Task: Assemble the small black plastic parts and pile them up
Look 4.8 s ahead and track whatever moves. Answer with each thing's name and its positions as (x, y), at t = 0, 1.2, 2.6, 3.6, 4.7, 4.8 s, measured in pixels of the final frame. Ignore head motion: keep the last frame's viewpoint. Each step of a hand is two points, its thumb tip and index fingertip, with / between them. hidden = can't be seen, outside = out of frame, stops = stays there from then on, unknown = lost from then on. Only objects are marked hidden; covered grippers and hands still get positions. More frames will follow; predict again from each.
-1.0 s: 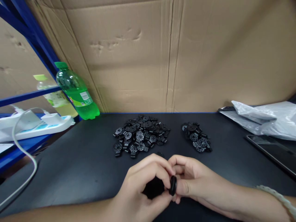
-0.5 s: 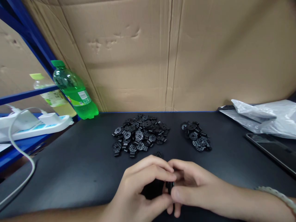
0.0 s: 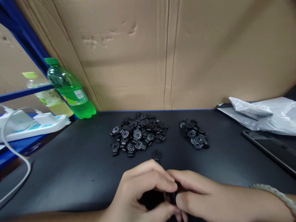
small black plastic clip: (173, 197) (177, 150) hidden hidden hidden hidden
small black plastic clip: (157, 155) (157, 155) (157, 155) (159, 169) (167, 174) (167, 178)
right hand: (176, 207)/(168, 204) (183, 147)/(176, 143) (189, 113)/(184, 114) (201, 121)/(198, 121) (167, 181)/(159, 172) (170, 183)/(158, 173)

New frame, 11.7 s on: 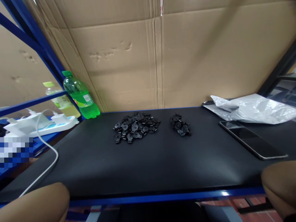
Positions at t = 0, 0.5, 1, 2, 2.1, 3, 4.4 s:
small black plastic clip: hidden hidden hidden (152, 141) (153, 140) (157, 143) (166, 141)

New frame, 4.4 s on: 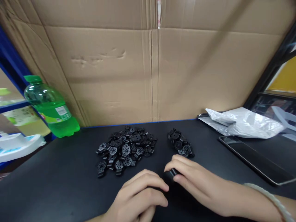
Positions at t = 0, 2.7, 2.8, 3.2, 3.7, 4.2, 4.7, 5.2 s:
left hand: (150, 195)/(167, 210) (144, 207)/(159, 208) (146, 211)/(161, 212) outside outside (131, 168)/(137, 167) (127, 168)/(128, 162) (127, 165)/(131, 163)
right hand: (177, 177)/(168, 180) (276, 159)/(267, 146) (276, 163)/(267, 147) (271, 164)/(264, 145) unknown

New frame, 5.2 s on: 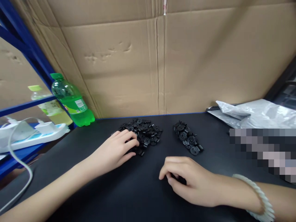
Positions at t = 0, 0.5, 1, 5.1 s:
smartphone: (267, 154) (267, 154) (282, 151) (250, 171)

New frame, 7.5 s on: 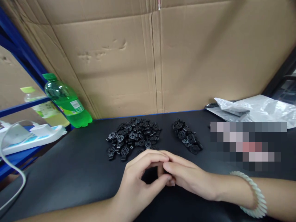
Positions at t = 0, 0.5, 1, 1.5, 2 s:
small black plastic clip: hidden hidden (169, 182) (172, 177) (166, 171)
left hand: (168, 174)/(172, 163) (165, 172)/(171, 163) (172, 191)/(180, 175) (165, 181)/(170, 175) (152, 166)/(155, 169)
right hand: (162, 161)/(158, 167) (159, 165)/(158, 171) (169, 187)/(165, 185) (176, 185)/(162, 179) (169, 181)/(154, 180)

